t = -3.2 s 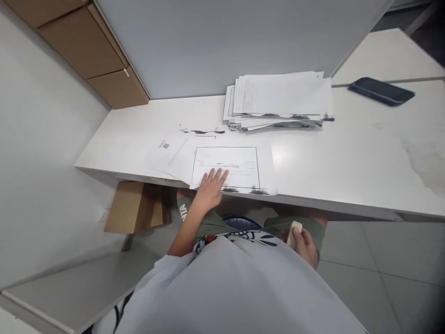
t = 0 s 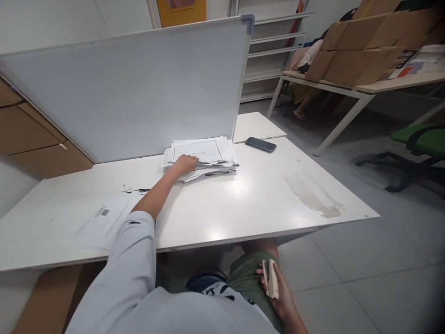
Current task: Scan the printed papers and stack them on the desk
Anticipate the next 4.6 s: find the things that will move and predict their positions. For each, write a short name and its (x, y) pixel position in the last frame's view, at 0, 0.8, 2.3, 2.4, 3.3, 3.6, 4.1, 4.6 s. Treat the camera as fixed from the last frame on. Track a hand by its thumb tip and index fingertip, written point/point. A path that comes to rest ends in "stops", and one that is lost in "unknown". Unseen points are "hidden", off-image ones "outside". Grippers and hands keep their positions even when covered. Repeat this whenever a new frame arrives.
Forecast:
cream stapler: (270, 279) (272, 283) (224, 274) (237, 275) (248, 249) (256, 244) (298, 240) (223, 251)
bunch of loose white papers: (200, 159) (117, 148) (77, 258) stops
paper with QR code and round seal: hidden hidden (134, 238) (163, 227) (194, 229) (215, 226) (264, 211) (269, 217)
printed form sheets: hidden hidden (144, 231) (164, 226) (182, 229) (170, 229) (196, 217) (196, 217)
left hand: (194, 166)/(198, 162) (121, 175)/(120, 170) (113, 235)/(129, 216) (130, 232)/(141, 218) (157, 250)/(157, 243) (148, 248)/(147, 242) (191, 253)/(186, 231) (200, 246)/(209, 233)
right hand: (270, 263)/(262, 265) (271, 265)/(265, 269) (222, 264)/(220, 258) (240, 262)/(232, 258) (236, 249)/(242, 231) (247, 249)/(254, 228) (285, 236)/(305, 232) (218, 255)/(219, 235)

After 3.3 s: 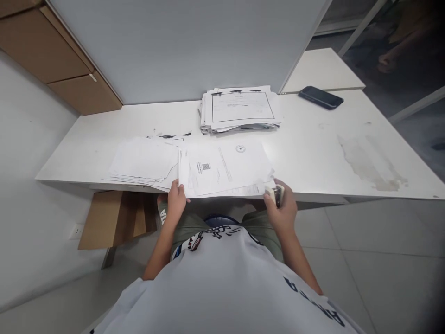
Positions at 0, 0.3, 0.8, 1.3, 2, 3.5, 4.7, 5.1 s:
cream stapler: (275, 194) (279, 194) (327, 197) (246, 193) (270, 190) (292, 214) (316, 214) (306, 201)
paper with QR code and round seal: (228, 168) (242, 172) (299, 165) (317, 165) (317, 165) (317, 165) (336, 154) (334, 148)
printed form sheets: (209, 171) (197, 169) (224, 161) stops
left hand: (184, 184)/(184, 180) (177, 181)/(175, 177) (215, 191)/(212, 173) (223, 188)/(233, 179) (247, 186)/(241, 167) (251, 156)/(261, 155) (286, 179)/(301, 180) (289, 177)/(299, 172)
right hand: (264, 192)/(271, 180) (269, 197)/(280, 181) (313, 191)/(338, 192) (242, 196)/(244, 181) (262, 192)/(261, 178) (293, 199)/(291, 201) (327, 199)/(310, 201) (311, 188)/(298, 190)

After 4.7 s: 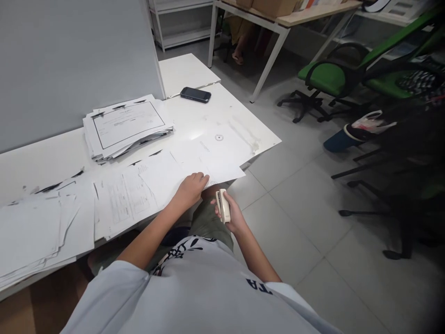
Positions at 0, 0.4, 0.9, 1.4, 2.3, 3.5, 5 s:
cream stapler: (223, 205) (210, 201) (210, 202) (201, 208) (186, 224) (183, 228) (193, 212)
paper with QR code and round seal: (212, 153) (208, 150) (209, 157) (198, 163) (182, 178) (181, 182) (123, 128)
left hand: (196, 186)/(207, 180) (196, 183)/(202, 175) (196, 190)/(201, 186) (182, 196)/(190, 193) (171, 215)/(177, 212) (167, 222)/(172, 222) (105, 164)/(114, 147)
right hand: (223, 190)/(217, 196) (207, 190)/(204, 193) (207, 191)/(201, 195) (197, 194)/(193, 199) (182, 208)/(179, 215) (175, 212)/(173, 221) (188, 198)/(185, 204)

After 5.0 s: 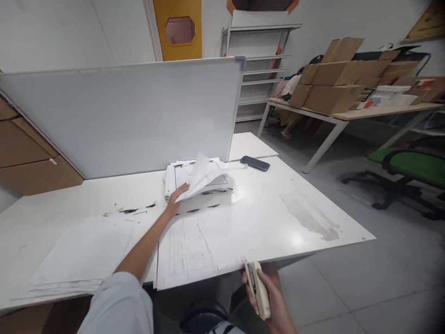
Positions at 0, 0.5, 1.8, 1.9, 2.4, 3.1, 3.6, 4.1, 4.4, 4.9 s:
cream stapler: (258, 289) (257, 290) (268, 290) (273, 291) (288, 269) (259, 267) (274, 293) (262, 298) (255, 305) (252, 305)
small white sheet: (221, 239) (221, 239) (252, 239) (254, 240) (278, 229) (253, 228) (255, 231) (258, 243) (256, 251) (256, 257)
left hand: (185, 199)/(191, 186) (182, 189)/(186, 177) (234, 273)/(228, 240) (232, 266)/(223, 235) (247, 241)/(245, 230) (241, 260)/(248, 261) (240, 257)/(249, 253) (237, 275)/(249, 272) (234, 281)/(245, 281) (225, 276)/(242, 273)
right hand: (255, 267)/(247, 273) (255, 268)/(247, 273) (260, 293)/(260, 268) (266, 293)/(266, 269) (280, 268)/(284, 250) (253, 273)/(254, 250) (264, 281)/(261, 269) (256, 272)/(249, 286) (248, 274)/(243, 285) (246, 276)/(240, 290)

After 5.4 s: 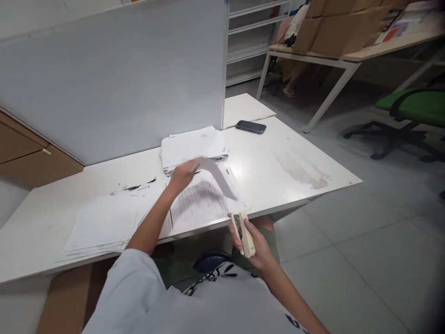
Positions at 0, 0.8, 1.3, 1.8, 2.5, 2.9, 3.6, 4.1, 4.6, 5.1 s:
cream stapler: (243, 234) (259, 233) (259, 247) (248, 239) (246, 233) (251, 232) (252, 232) (257, 231) (223, 252) (220, 255)
small white sheet: (214, 174) (195, 146) stops
printed form sheets: (202, 199) (209, 196) (218, 203) (208, 204) (215, 203) (210, 204) (220, 201) (218, 202) (209, 205) (217, 209)
left hand: (198, 167)/(201, 160) (214, 207)/(209, 188) (221, 225)/(236, 216) (210, 220)/(217, 208) (204, 226)/(209, 220) (176, 237)/(190, 222) (198, 229)/(209, 225) (205, 243)/(211, 230) (198, 241)/(205, 237) (190, 247)/(204, 241)
right hand: (243, 219)/(233, 220) (252, 221)/(251, 218) (251, 236)/(248, 226) (240, 231)/(237, 213) (237, 236)/(237, 221) (242, 227)/(241, 218) (243, 227)/(244, 219) (248, 226)/(254, 218) (213, 241)/(209, 242) (209, 240)/(206, 251)

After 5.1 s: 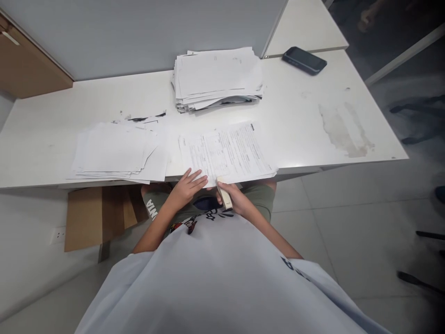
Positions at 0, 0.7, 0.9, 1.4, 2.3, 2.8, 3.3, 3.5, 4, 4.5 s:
cream stapler: (225, 196) (225, 194) (236, 187) (250, 191) (204, 166) (225, 181) (229, 201) (235, 203) (239, 196) (239, 190)
printed form sheets: (228, 156) (223, 154) (228, 119) (209, 68) (216, 73) stops
receipt papers with oval stamp: hidden hidden hidden hidden (131, 162) (140, 157) (201, 158) (205, 163) (208, 166) (201, 163)
left hand: (195, 186)/(210, 183) (191, 170)/(203, 161) (179, 104)/(188, 95) (182, 44)/(186, 37) (133, 179)/(137, 173) (96, 167)/(97, 164) (190, 173)/(188, 173) (198, 176)/(194, 179) (199, 180)/(193, 183) (193, 174)/(194, 188)
right hand: (217, 182)/(210, 191) (221, 180)/(213, 182) (233, 175)/(228, 172) (249, 181)/(247, 183) (195, 170)/(200, 156) (215, 176)/(221, 170) (222, 190)/(224, 191) (231, 190)/(228, 189) (235, 186)/(238, 182) (233, 185)/(240, 172)

